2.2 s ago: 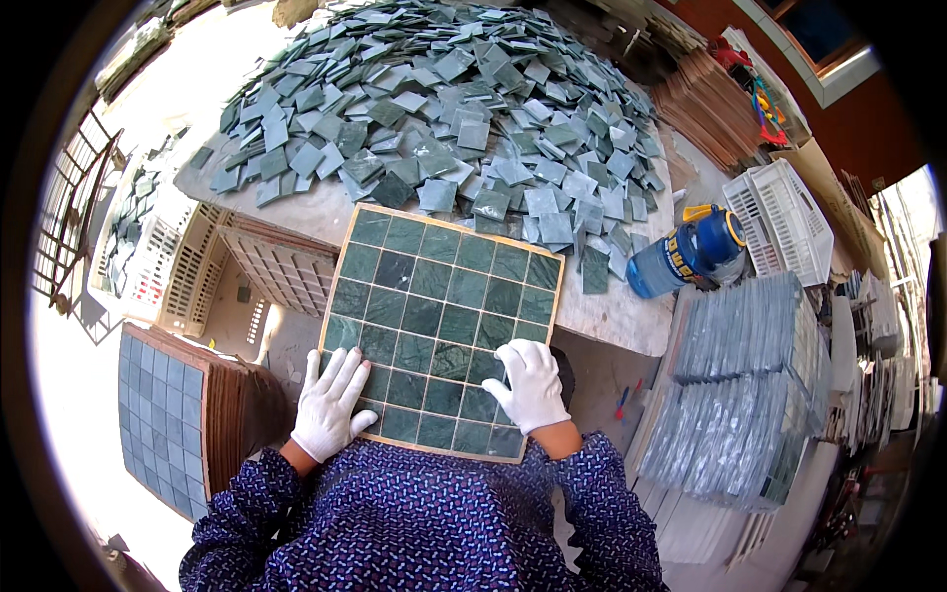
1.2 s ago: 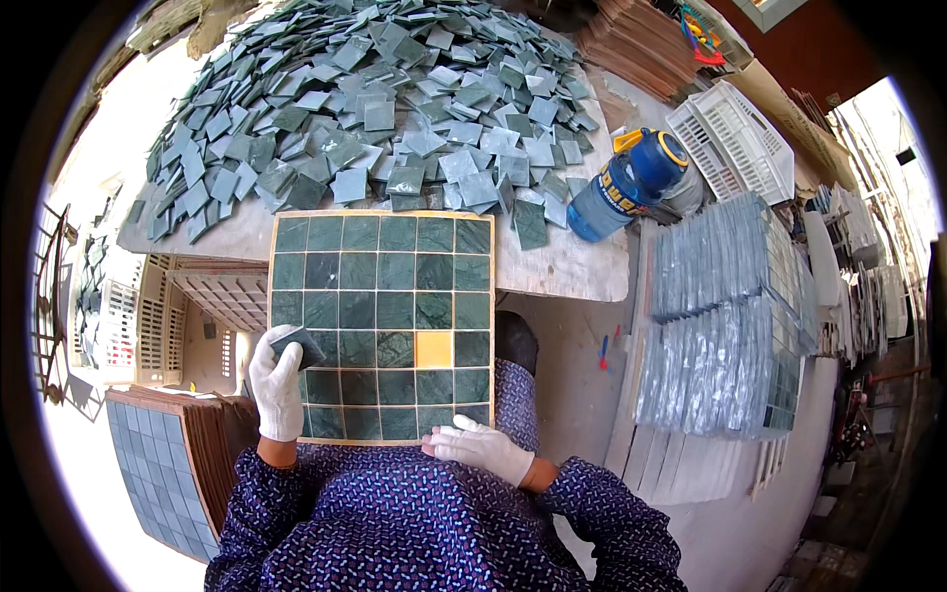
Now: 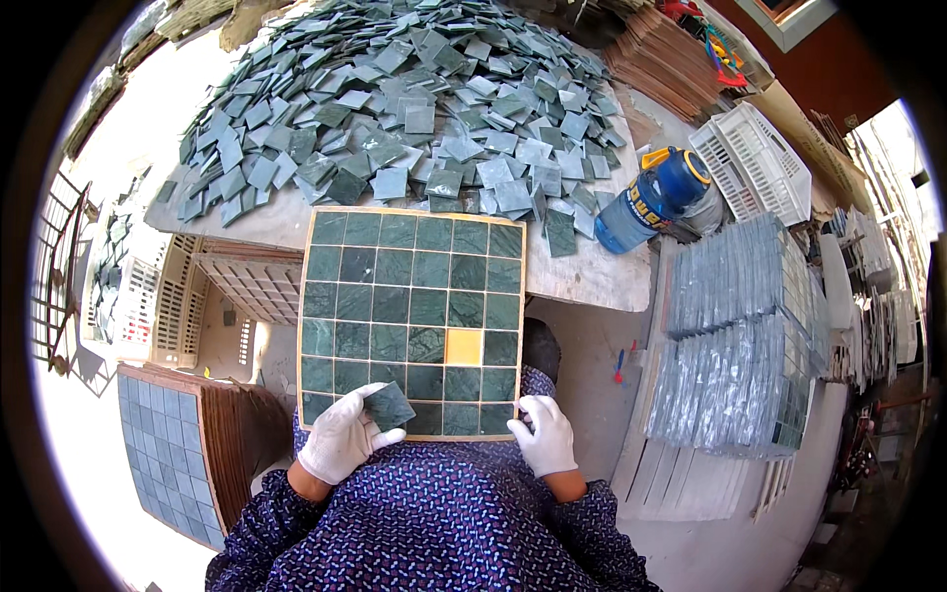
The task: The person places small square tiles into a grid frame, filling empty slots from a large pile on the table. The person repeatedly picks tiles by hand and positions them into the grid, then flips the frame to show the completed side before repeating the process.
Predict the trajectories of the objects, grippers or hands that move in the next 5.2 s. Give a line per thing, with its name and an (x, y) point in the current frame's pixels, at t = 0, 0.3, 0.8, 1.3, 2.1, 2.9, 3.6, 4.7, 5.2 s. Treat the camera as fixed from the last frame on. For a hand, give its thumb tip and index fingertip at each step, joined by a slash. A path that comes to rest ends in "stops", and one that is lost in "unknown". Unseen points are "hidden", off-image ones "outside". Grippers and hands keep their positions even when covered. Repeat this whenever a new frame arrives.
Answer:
green square tile: (389, 406) (418, 416) (442, 424) hidden hidden hidden hidden hidden hidden
green square tile: (497, 419) (499, 426) (477, 427) hidden hidden hidden hidden hidden hidden
green square tile: hidden hidden hidden hidden (562, 224) (464, 358) (470, 350) stops
green square tile: hidden hidden hidden hidden hidden hidden (561, 232) (489, 425) (488, 420)
left hand: (351, 385)/(387, 384) (362, 382)/(419, 392) (427, 419)/(449, 407) (127, 258)/(139, 252) (262, 348)/(276, 341) (431, 391)/(433, 372) (465, 370)/(474, 357) (316, 394)/(296, 358) (325, 395)/(302, 353)
right hand: (514, 423)/(521, 405) (507, 429)/(522, 409) (500, 419)/(498, 410) (515, 376)/(514, 358) (577, 218)/(571, 218) (501, 364)/(507, 349) (551, 254)/(583, 234) (491, 420)/(506, 373) (352, 410)/(336, 354)

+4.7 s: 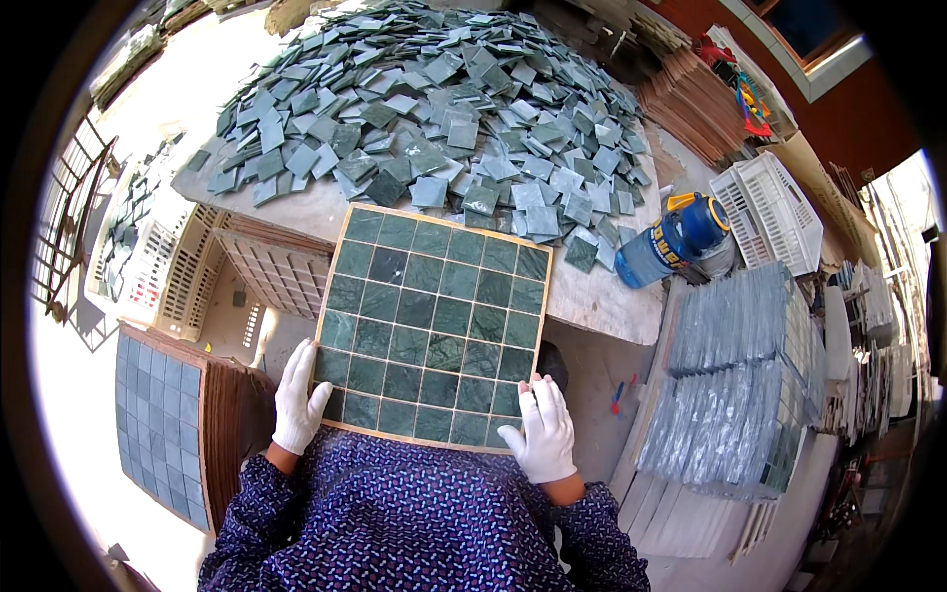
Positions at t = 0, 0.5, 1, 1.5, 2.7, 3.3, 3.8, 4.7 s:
green square tile: hidden hidden hidden hidden (549, 401) (475, 391) (479, 398) (485, 396)
green square tile: (473, 394) (473, 394) (473, 394) hidden (481, 394) (414, 383) (409, 372) hidden
left hand: (325, 384)/(311, 345) (333, 386)/(317, 341) (411, 314)/(387, 256) (463, 452)/(490, 406) (465, 401)/(473, 381) (402, 376)/(398, 368) (393, 372)/(396, 357) (406, 268)/(400, 224)
right hand: (495, 431)/(517, 388) (359, 405)/(352, 347) (491, 352)/(522, 304) (484, 285)/(492, 258) (560, 403)/(561, 387) (484, 392)/(482, 375) (480, 419)/(483, 386) (467, 319)/(487, 271)

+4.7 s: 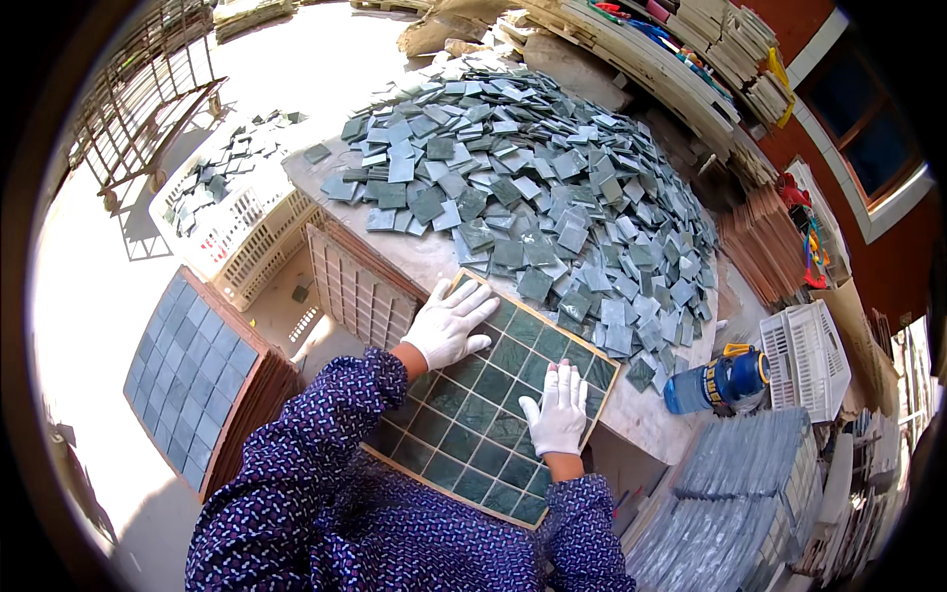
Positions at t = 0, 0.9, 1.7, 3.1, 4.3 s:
green square tile: (468, 292) (468, 292) (444, 324) (479, 297) (476, 299)
left hand: (486, 339)/(493, 299) (378, 266)/(352, 267) (428, 329)/(422, 298) (346, 330)/(356, 327) (373, 280)/(357, 289)
right hand: (523, 400)/(555, 364) (501, 376)/(528, 334) (457, 324)/(463, 314) (488, 294)/(494, 283) (418, 453)/(407, 422)

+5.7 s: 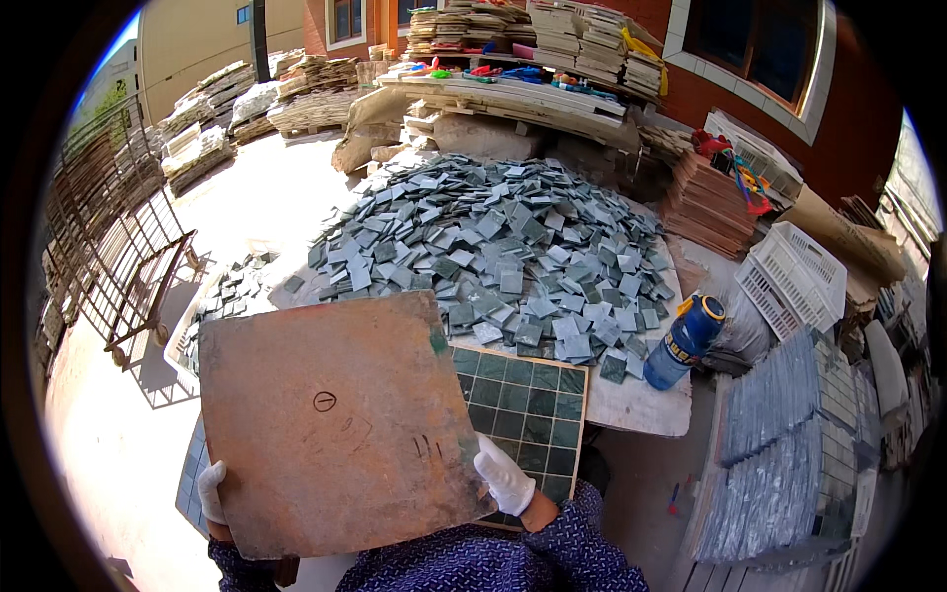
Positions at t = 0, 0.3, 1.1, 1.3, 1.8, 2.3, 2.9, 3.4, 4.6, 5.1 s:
yellow grid frame: (513, 425) hidden hidden hidden hidden (540, 337) (510, 445) (505, 451) (520, 440) (626, 220)
brown square backing board: (337, 422) (479, 444) (494, 431) (492, 435) (490, 437) (524, 379) (603, 465) (508, 449) stops
left hand: (224, 466)/(237, 420) (387, 438)/(391, 438) (415, 409)/(425, 414) (416, 412)/(424, 422) (415, 426)/(422, 426) (404, 394)/(414, 366) (423, 418)/(440, 403) (468, 374)/(472, 354) (421, 462)/(432, 454) (380, 402)/(388, 392)
right hand: (479, 452)/(470, 433) (572, 492)/(579, 497) (577, 447)/(572, 447) (583, 450)/(574, 452) (567, 461)/(564, 455) (621, 416)/(622, 403) (607, 443)/(604, 433) (587, 403)/(593, 386) (592, 505)/(583, 475) (626, 298)/(626, 291)

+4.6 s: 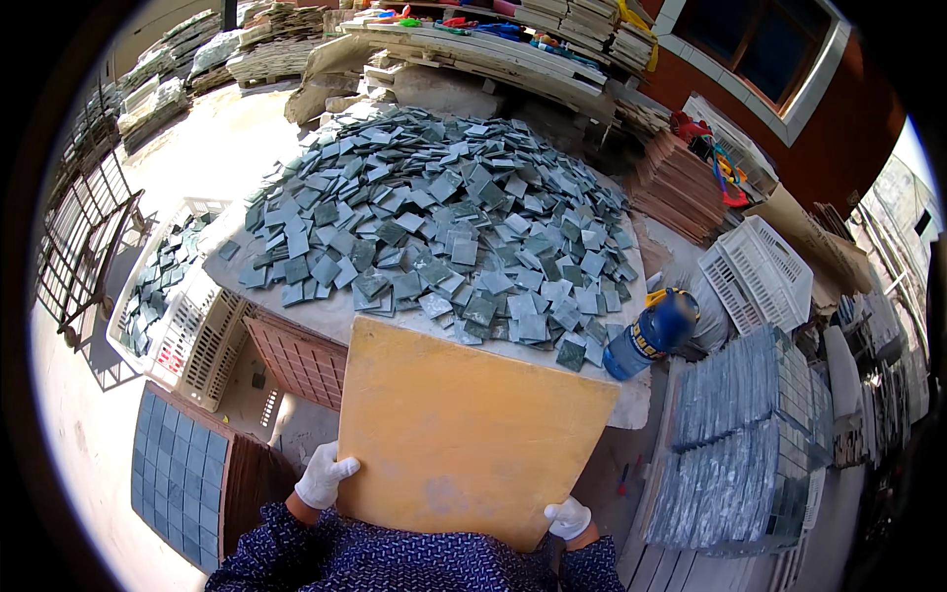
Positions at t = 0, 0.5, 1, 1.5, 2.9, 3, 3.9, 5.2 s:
yellow grid frame: (466, 432) (598, 197) (520, 241) (516, 249) stops
left hand: (360, 459)/(372, 446) (312, 392)/(321, 379) (452, 447)/(466, 411) (489, 414)/(491, 364) (419, 406)/(407, 358) (412, 420)/(400, 370) (385, 465)/(368, 413) (378, 504)/(356, 450)
right hand: (545, 499)/(533, 464) (590, 285)/(590, 276) (535, 298)/(533, 273) (508, 409)/(544, 365) (446, 409)/(479, 361) (431, 430)/(461, 378) (431, 457)/(463, 407) (498, 542)/(552, 496)

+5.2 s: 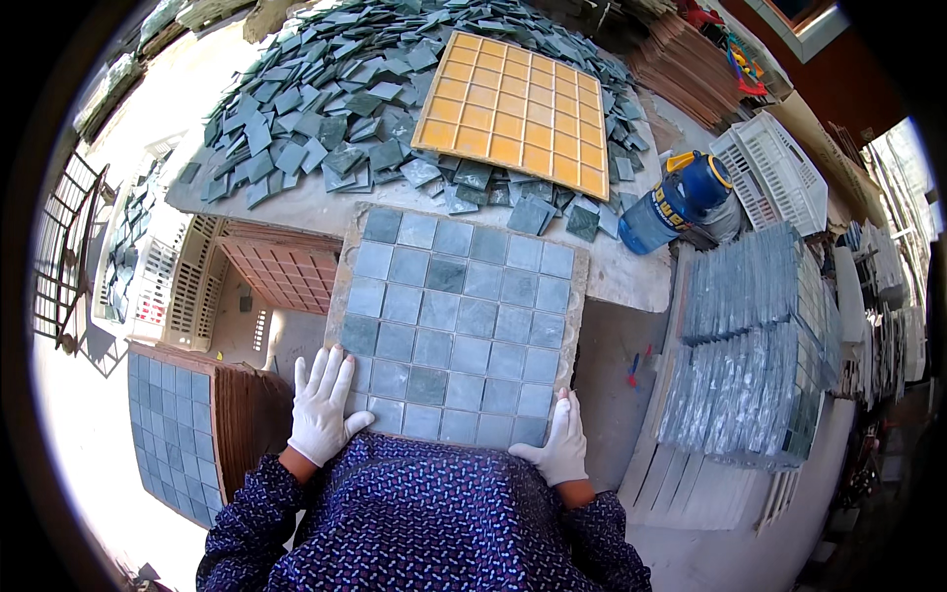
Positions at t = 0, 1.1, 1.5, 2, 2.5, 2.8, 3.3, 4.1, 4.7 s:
yellow grid frame: (516, 111) (516, 111) (516, 111) (516, 111) (516, 111) (516, 111) (516, 111) (509, 106) (482, 249)
brown square backing board: (454, 329) (360, 326) (180, 429) (178, 446) (184, 437) (190, 431) (185, 442) (180, 442) (150, 455)
left hand: (375, 417)/(344, 357) (306, 406)/(324, 387) (220, 522)/(220, 501) (210, 525)/(208, 507) (214, 520)/(223, 519) (170, 503)/(183, 495) (160, 495)/(166, 504) (149, 472)/(139, 476) (339, 327)/(361, 301)
right hand: (510, 447)/(567, 392) (533, 324)/(539, 304) (427, 292)/(422, 283) (466, 308)/(464, 305) (468, 331)/(469, 327) (463, 336)/(467, 327) (462, 353)/(470, 340) (568, 158)/(539, 162) (497, 375)/(493, 352)

